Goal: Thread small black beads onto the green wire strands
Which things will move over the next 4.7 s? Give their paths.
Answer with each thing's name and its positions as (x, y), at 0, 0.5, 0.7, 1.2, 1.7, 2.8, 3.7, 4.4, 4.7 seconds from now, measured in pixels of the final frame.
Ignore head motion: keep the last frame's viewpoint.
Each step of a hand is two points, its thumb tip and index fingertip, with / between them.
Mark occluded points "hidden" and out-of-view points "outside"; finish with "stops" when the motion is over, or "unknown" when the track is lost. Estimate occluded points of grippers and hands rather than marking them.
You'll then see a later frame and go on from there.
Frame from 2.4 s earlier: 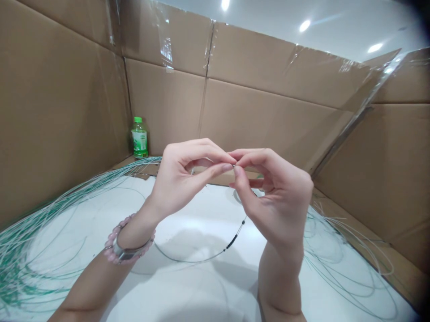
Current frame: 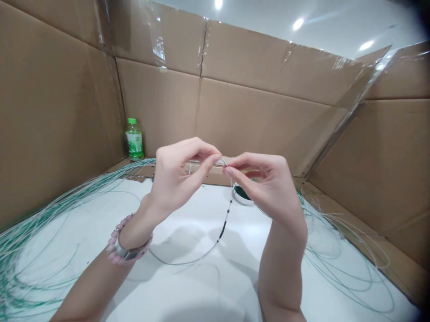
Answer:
green wire strand with black beads: (221, 234) (219, 221) (215, 233) (202, 266) (199, 265) (196, 265) (189, 264) (202, 258) (197, 260)
left hand: (221, 158)/(219, 162) (208, 235)/(212, 238) (189, 248)/(172, 263) (172, 264)/(158, 276) (165, 269)/(153, 279) (150, 272)/(134, 282) (141, 274)/(125, 284) (138, 269)/(122, 279) (137, 270)/(122, 280)
right hand: (228, 171)/(224, 174) (280, 139)/(279, 139) (293, 169)/(290, 169) (277, 229)/(273, 227) (271, 244)/(281, 228) (209, 262)/(207, 259) (201, 260)/(203, 265) (228, 252)/(228, 255) (205, 266)/(204, 256)

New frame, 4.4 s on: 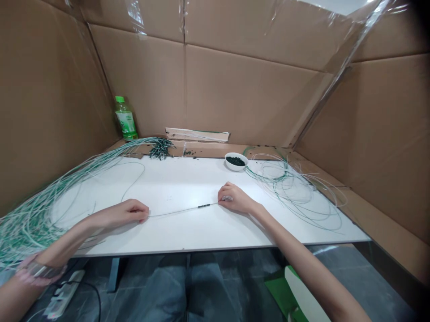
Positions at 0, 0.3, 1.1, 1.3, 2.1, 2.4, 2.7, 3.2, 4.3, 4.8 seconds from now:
green wire strand with black beads: (198, 207) (194, 209) (204, 207) (207, 206) (205, 203) (205, 205) (209, 203) stops
left hand: (148, 216)/(137, 223) (148, 217)/(137, 224) (146, 216)/(136, 224) (145, 211)/(137, 216) (223, 187)/(221, 193) (225, 188)/(223, 194) (224, 192)/(222, 195) (225, 188)/(222, 190) stops
right hand: (220, 203)/(219, 205) (201, 212)/(200, 207) (228, 203)/(223, 194) (233, 194)/(228, 188) (226, 190)/(225, 192) (225, 188)/(226, 189) (228, 185)/(230, 185) (230, 175)/(227, 177) stops

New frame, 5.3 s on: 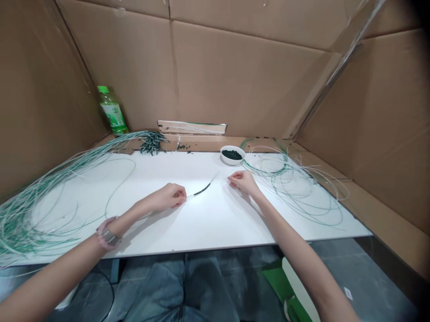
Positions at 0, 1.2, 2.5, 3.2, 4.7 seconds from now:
green wire strand with black beads: (199, 192) (187, 199) (200, 196) (205, 193) (197, 191)
left hand: (187, 199)/(183, 203) (183, 202)/(179, 207) (180, 204)/(174, 209) (179, 203)/(176, 209) (210, 175)/(211, 179)
right hand: (228, 177)/(230, 180) (191, 200)/(191, 202) (212, 189)/(210, 186) (217, 182)/(213, 176) (210, 174)/(210, 175)

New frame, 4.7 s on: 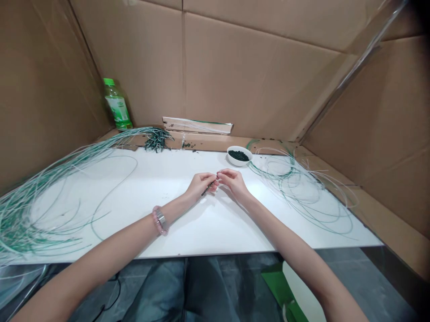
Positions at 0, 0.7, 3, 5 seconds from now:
green wire strand with black beads: (204, 192) (204, 193) (92, 131) hidden
left hand: (218, 176)/(218, 181) (214, 177)/(212, 184) outside (275, 174)/(272, 176)
right hand: (218, 175)/(218, 176) (216, 174)/(215, 179) (180, 74)/(181, 75) unknown

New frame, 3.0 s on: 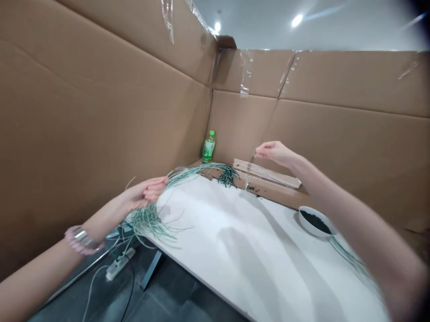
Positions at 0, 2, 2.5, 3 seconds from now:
bare pale green wire strand: hidden (406, 288) (387, 269) (419, 256)
left hand: (163, 183)/(157, 181) (383, 274)/(376, 276) (382, 263)/(374, 257) (417, 244)/(399, 249)

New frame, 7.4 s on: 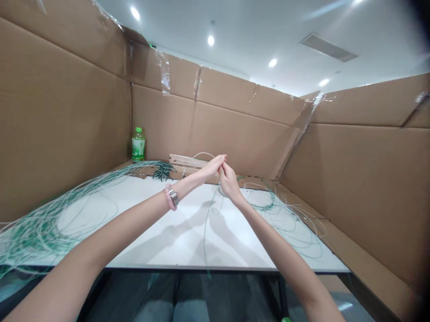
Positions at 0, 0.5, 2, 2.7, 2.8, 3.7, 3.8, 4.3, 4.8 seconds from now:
bare pale green wire strand: (214, 179) (208, 193) (198, 182) (203, 180) (202, 178) (215, 215) (216, 212) (218, 208) (203, 206)
left hand: (224, 158)/(229, 157) (202, 166)/(211, 169) (159, 171)/(166, 178) (201, 185)/(196, 197) (196, 182)/(189, 195) unknown
right hand: (219, 165)/(215, 170) (214, 160)/(219, 171) (227, 186)/(229, 179) (233, 152)/(237, 164) (239, 151)/(243, 162) (246, 182)/(251, 194) (242, 182)/(247, 194) (224, 195)/(221, 206) (257, 242)/(258, 248)

